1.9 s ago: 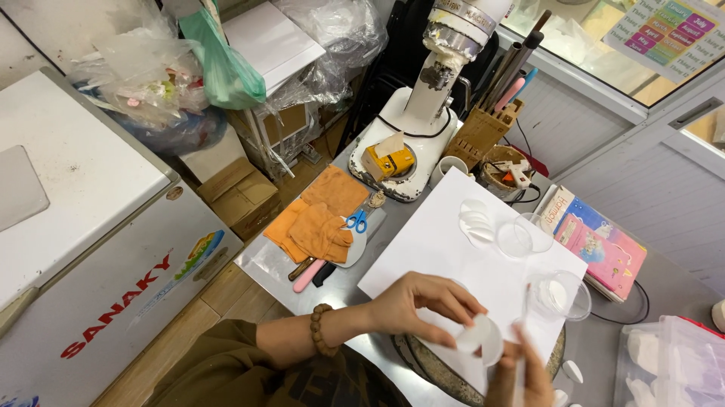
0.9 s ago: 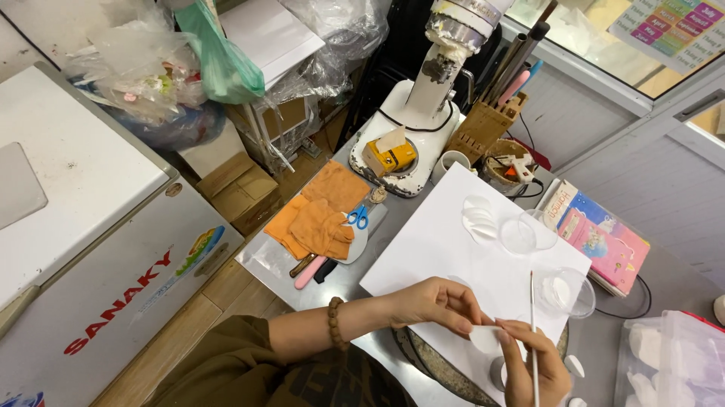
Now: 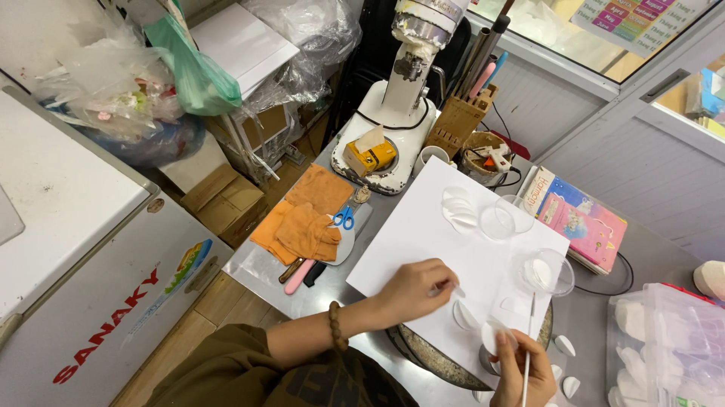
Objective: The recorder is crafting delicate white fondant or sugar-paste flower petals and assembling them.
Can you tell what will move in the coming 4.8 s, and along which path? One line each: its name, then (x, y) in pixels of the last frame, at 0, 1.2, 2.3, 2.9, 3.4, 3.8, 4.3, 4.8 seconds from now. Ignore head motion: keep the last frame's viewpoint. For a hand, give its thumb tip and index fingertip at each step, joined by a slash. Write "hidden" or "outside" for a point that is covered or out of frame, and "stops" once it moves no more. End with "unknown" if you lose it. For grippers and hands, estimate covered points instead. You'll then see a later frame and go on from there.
thin white paintbrush: (528, 350) (489, 332) (502, 340) (496, 338) (496, 336) (491, 337) (496, 319) (537, 217)
round white layered petal piece: (494, 337) (474, 342) (475, 339) (470, 341) (476, 334) (463, 350) (457, 313) (437, 291)
left hand: (455, 292)/(454, 286) (458, 318)/(466, 325) (454, 338)/(463, 331) (456, 329)/(467, 322) (455, 334)/(461, 325) (437, 365)/(453, 348) (437, 328)/(452, 308) (420, 285)/(433, 280)
right hand: (503, 335)/(510, 333) (504, 346)/(485, 344) (492, 344)/(488, 329) (489, 347)/(484, 339) (495, 341)/(490, 328) (479, 342)/(484, 341) (498, 333)/(488, 322) (521, 216)/(524, 220)

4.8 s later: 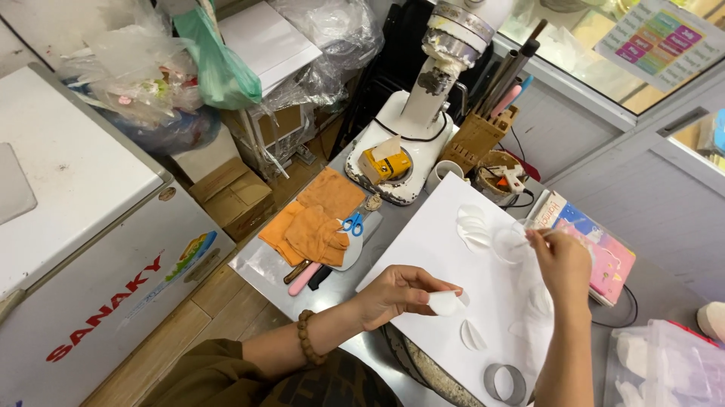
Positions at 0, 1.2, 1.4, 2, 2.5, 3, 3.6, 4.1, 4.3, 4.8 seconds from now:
thin white paintbrush: (546, 235) (533, 340) (487, 340) (483, 354) (457, 366) hidden hidden hidden outside (489, 404)
round white layered petal piece: (446, 303) (457, 304) (450, 292) (455, 301) (459, 307) (452, 303) (470, 364) (467, 367) (468, 365) (471, 357)
folded white petal cluster: (472, 335) (472, 335) (472, 335) (460, 344) (422, 362) (437, 365) (460, 370) (461, 373) (462, 372) (463, 363)
left hand: (430, 296)/(442, 292) (443, 295)/(458, 291) (434, 285)/(448, 280) (442, 293)/(454, 288) (446, 299)/(459, 293) (442, 296)/(455, 294) (442, 356)/(459, 345) (441, 362)/(460, 349) (441, 362)/(459, 349) (447, 354)/(464, 342)
right hand: (530, 233)/(532, 237) (510, 352)/(512, 338) (459, 344)/(483, 324) (467, 351)/(473, 334) (429, 377)/(437, 359) unknown

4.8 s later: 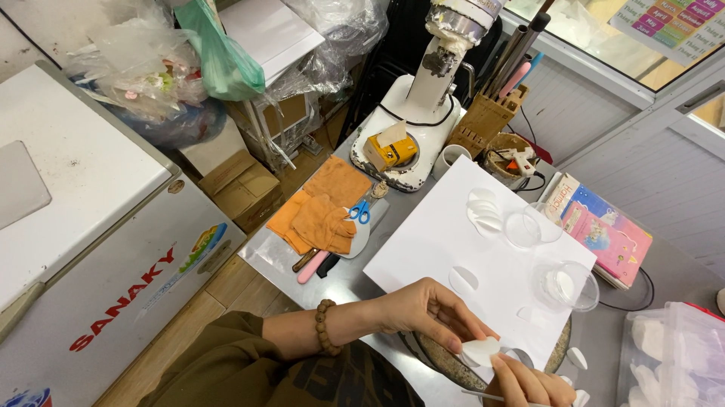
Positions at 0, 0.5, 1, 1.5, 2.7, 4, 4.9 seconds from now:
thin white paintbrush: (498, 398) (524, 396) (533, 389) (519, 353) (588, 264) (529, 342) (502, 361)
round white layered petal piece: (480, 350) (485, 333) (474, 343) (476, 327) (461, 286) (475, 309) (459, 373)
folded white petal cluster: (472, 358) (475, 339) (472, 345) (473, 330) (458, 290) (473, 314) (461, 375)
left hand: (456, 348)/(473, 336) (464, 328)/(479, 321) (469, 333)/(486, 336) (474, 335)/(481, 323) (452, 284)/(467, 274) (464, 301)/(484, 292) (457, 358)/(468, 342)
right hand: (493, 365)/(498, 358) (466, 362)/(489, 354) (482, 356)/(495, 353) (482, 342)/(488, 337) (590, 249)/(564, 249) (571, 381)/(543, 339) (464, 368)/(469, 355)

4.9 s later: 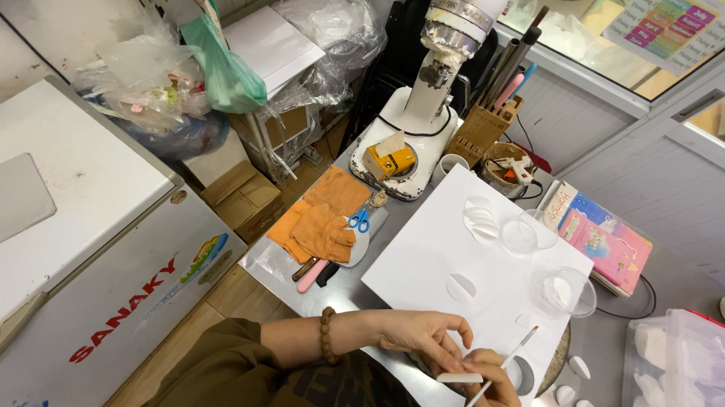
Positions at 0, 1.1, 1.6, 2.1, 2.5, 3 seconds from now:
thin white paintbrush: (502, 366) (520, 368) (521, 367) (517, 371) (520, 372) (506, 363)
round white layered petal piece: (459, 378) (488, 337) (492, 334) (496, 339) (493, 339) hidden
folded white petal cluster: (459, 379) (486, 339) (490, 338) (494, 342) (492, 341) hidden
single folded white petal: (461, 287) (498, 331) (498, 329) (503, 335) (498, 336) hidden
left hand: (455, 362)/(466, 346) (484, 328)/(475, 328) (483, 341)/(481, 331) (485, 348)/(493, 341) (485, 340)/(492, 325) (477, 330)/(474, 324)
right hand: (464, 373)/(469, 360) (495, 341)/(501, 343) (491, 341)/(497, 342) (494, 349)/(503, 343) (488, 349)/(497, 344) (470, 344)/(478, 336)

